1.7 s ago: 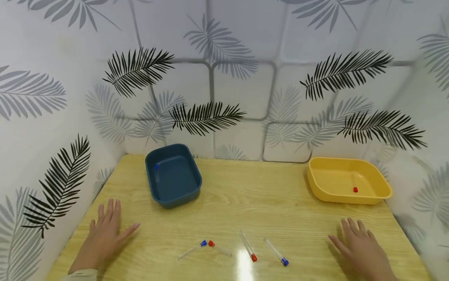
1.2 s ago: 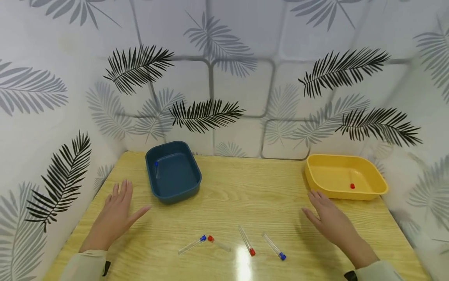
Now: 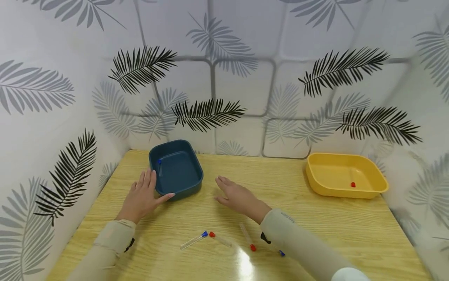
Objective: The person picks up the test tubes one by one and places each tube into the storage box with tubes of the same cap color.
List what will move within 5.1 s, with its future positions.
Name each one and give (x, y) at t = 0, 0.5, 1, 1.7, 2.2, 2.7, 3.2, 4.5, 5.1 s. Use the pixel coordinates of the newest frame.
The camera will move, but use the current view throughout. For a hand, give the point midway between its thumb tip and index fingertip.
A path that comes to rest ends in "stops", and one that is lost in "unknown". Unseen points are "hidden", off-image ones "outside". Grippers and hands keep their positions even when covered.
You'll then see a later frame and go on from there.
dark blue storage box: (176, 170) (177, 169) (177, 168) (180, 168) (187, 171) (195, 173) (205, 175) (220, 180) (220, 181)
right hand: (218, 184) (204, 175) (201, 176) (205, 176) (211, 181) (217, 185) (224, 190) (236, 199) (238, 200)

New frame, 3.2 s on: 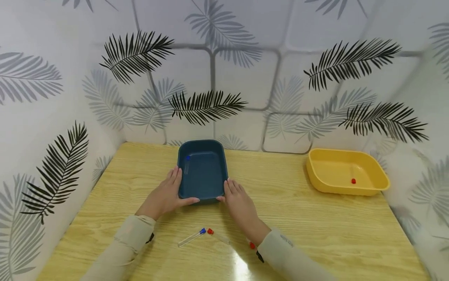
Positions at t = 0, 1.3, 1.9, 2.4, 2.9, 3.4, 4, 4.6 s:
dark blue storage box: (203, 171) (219, 177) stops
right hand: (223, 186) (236, 197) (237, 198) (257, 196) (307, 190) (352, 179) (365, 178) (360, 176)

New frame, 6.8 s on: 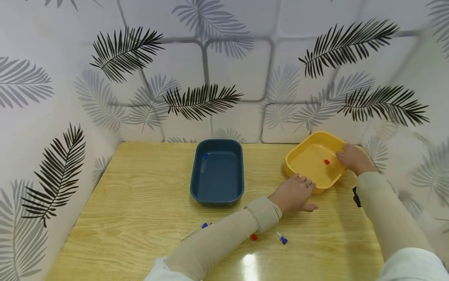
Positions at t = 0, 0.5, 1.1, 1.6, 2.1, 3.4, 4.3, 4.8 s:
yellow storage box: (317, 162) (309, 164) (301, 166) (294, 169) (288, 170) (277, 169) stops
left hand: (309, 192) (309, 198) (307, 203) (305, 206) (300, 208) (290, 204) (259, 167) (259, 169)
right hand: (333, 150) (320, 145) (304, 145) (293, 145) (284, 145) (272, 143) (296, 145) (277, 192)

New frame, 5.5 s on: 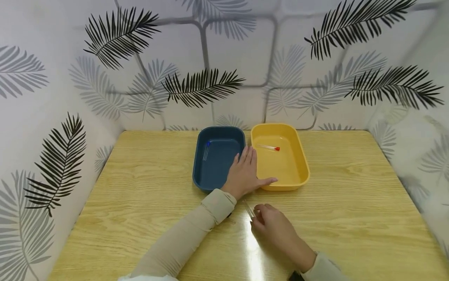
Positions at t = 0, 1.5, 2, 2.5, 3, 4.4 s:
test tube with red cap: (250, 212) (285, 177) (280, 155) (273, 151) (270, 153) (264, 154)
right hand: (253, 209) (283, 180) (279, 159) (273, 154) (268, 154) (264, 155)

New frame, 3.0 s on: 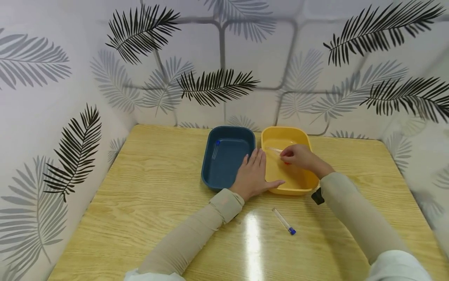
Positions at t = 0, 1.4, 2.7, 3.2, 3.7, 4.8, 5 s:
right hand: (278, 157) (273, 158) (300, 154) stops

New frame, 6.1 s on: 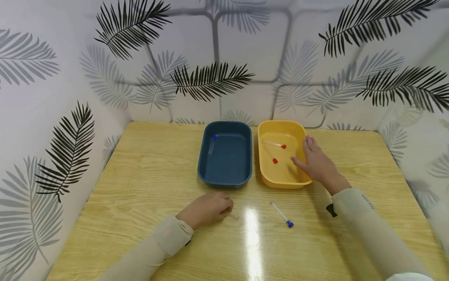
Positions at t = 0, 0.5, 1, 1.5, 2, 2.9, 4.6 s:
test tube with red cap: (229, 213) (233, 212) (244, 209) (265, 177) (281, 146) (279, 135) (293, 156)
left hand: (228, 206) (229, 205) (242, 204) (262, 177) (276, 149) (278, 134) (290, 154)

